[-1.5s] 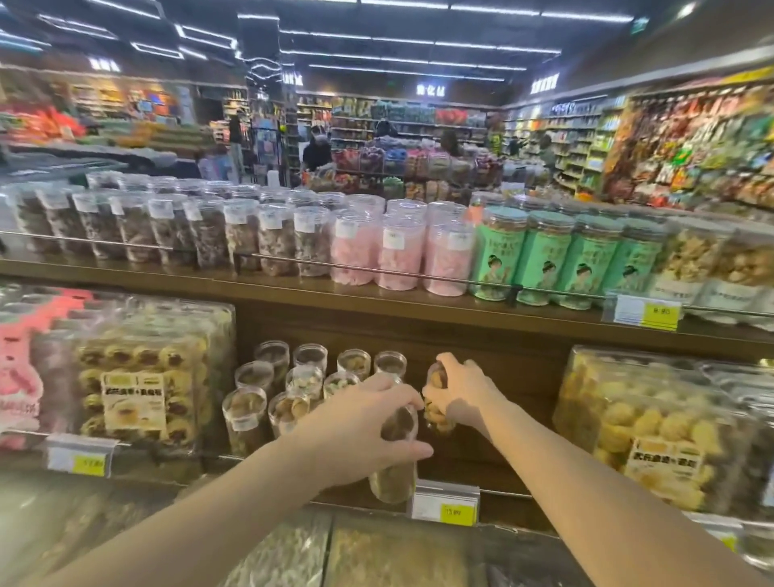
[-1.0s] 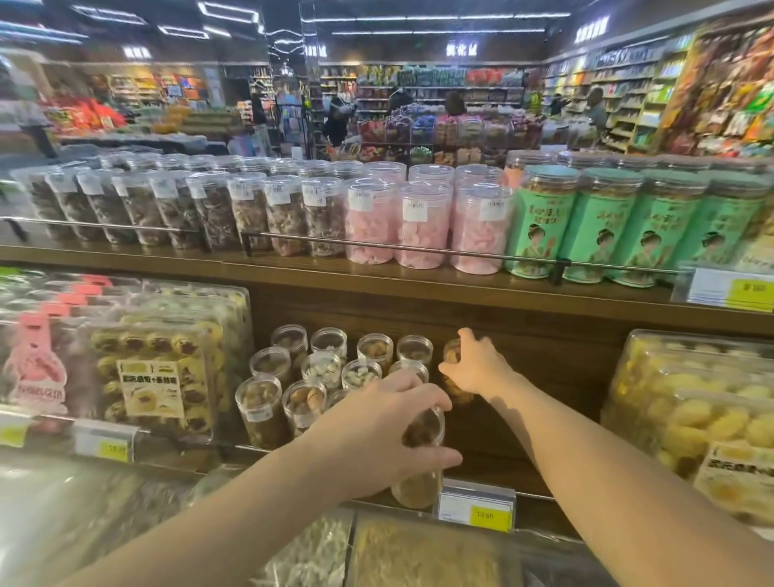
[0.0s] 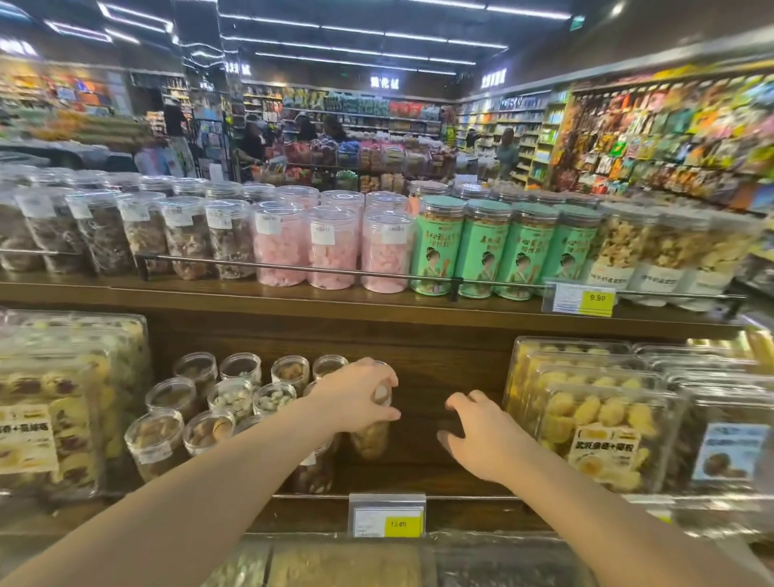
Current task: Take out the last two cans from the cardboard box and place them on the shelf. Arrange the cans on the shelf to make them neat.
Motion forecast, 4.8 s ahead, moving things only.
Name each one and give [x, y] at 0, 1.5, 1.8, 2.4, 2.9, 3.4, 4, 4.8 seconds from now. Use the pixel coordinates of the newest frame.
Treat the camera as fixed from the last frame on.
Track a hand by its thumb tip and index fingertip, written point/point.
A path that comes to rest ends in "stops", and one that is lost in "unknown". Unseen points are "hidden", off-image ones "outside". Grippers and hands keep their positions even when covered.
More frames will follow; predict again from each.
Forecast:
clear can of tan nuts: [157, 445] [157, 445] [149, 453] [168, 459] [150, 457] [133, 449] stops
left hand: [400, 411]/[398, 382] [99, 456]/[111, 423] [140, 424]/[152, 400] [178, 391]/[177, 386] [180, 393]/[184, 389] [178, 394]/[184, 387] [181, 394]/[185, 392] [193, 388]/[182, 384]
right hand: [438, 426]/[443, 395] [217, 428]/[239, 394] [212, 418]/[227, 384] [206, 374]/[186, 358] [206, 371]/[198, 355] [198, 365]/[204, 367] [183, 356]/[209, 353] [203, 401]/[234, 367]

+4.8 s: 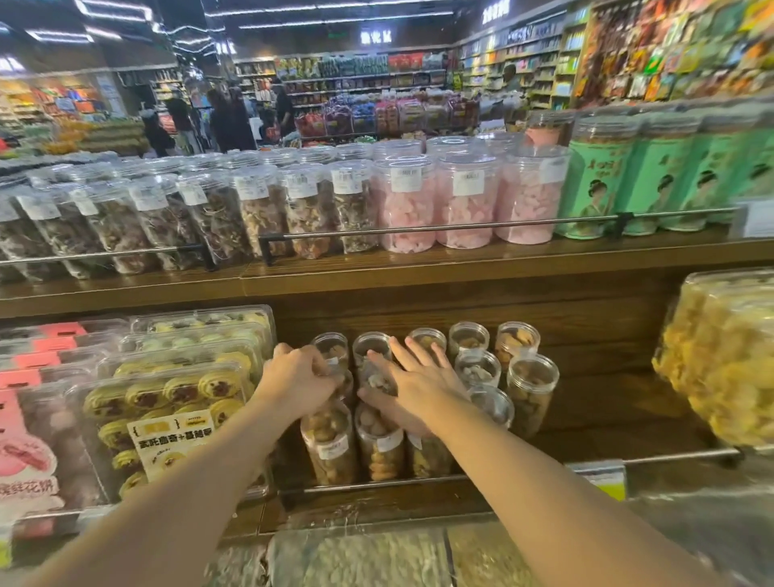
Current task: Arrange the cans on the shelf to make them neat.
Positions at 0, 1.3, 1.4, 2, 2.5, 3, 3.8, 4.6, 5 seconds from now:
left hand: [339, 375]/[326, 372] [335, 390]/[332, 374] [327, 387]/[331, 374] [322, 385]/[309, 378] [328, 424]/[320, 387] [330, 373]/[328, 364] [349, 360]/[337, 339] [350, 357]/[336, 337] [347, 365]/[360, 340]
right hand: [362, 387]/[372, 348] [360, 387]/[370, 348] [360, 387]/[370, 348] [358, 386]/[370, 347] [358, 387]/[368, 349] [360, 384]/[369, 347] [388, 349]/[368, 338] [368, 341]/[368, 321] [400, 382]/[376, 368]

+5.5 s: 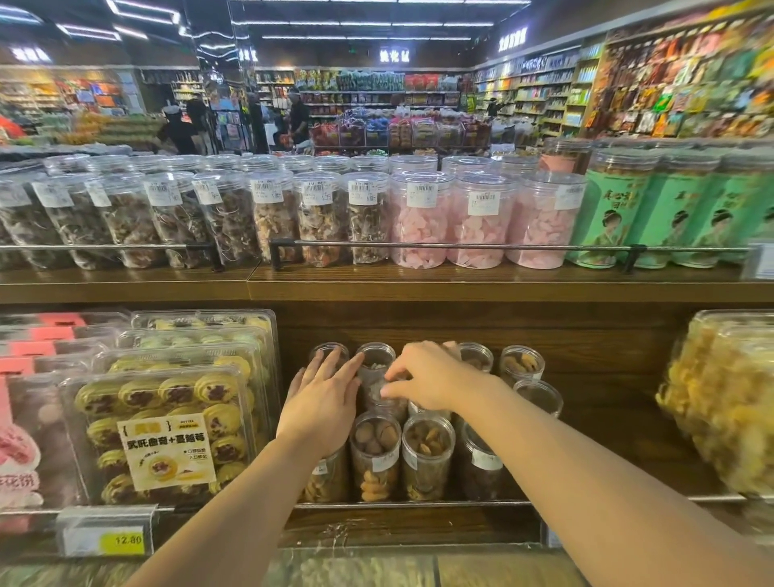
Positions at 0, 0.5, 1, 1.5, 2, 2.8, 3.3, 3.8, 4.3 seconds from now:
left hand: [355, 372]/[358, 348] [343, 371]/[350, 344] [355, 372]/[345, 349] [369, 377]/[344, 347] [368, 374]/[340, 345] [367, 375]/[340, 351] stops
right hand: [383, 386]/[382, 375] [381, 386]/[383, 375] [364, 376]/[386, 373] [369, 408]/[375, 403] [407, 357]/[421, 354] [413, 426]/[427, 409] [404, 442]/[429, 432] [427, 443]/[430, 428] [507, 443]/[488, 429]

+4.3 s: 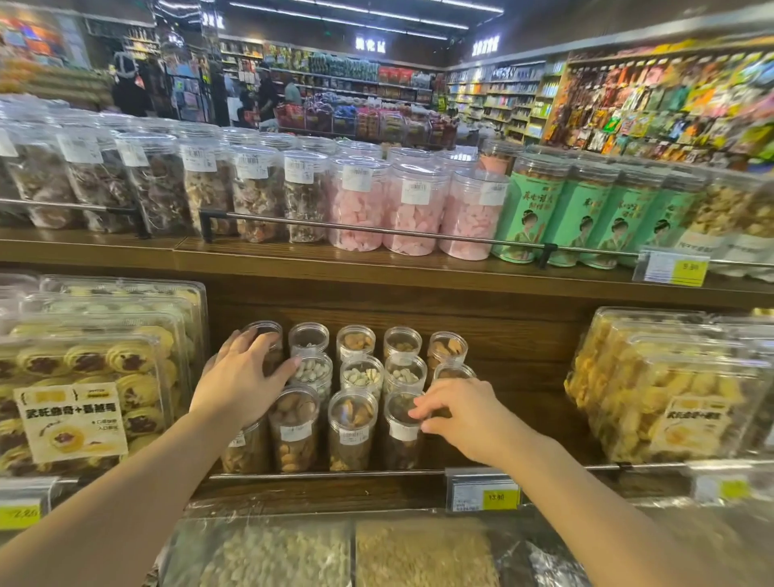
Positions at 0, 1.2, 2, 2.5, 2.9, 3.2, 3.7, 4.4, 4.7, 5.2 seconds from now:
clear can of brown nuts: [453, 378] [453, 378] [453, 378] [453, 378] [453, 378] [454, 398] [456, 403] [455, 403] [452, 402] [446, 397]
right hand: [420, 416]/[405, 404] [403, 381]/[398, 370] [419, 336]/[409, 332] [446, 346]/[448, 343] [440, 337]/[449, 344] [445, 379]/[459, 366] [445, 379]/[460, 370] [451, 385]/[455, 366] [452, 386]/[453, 365] [449, 365]/[448, 348]

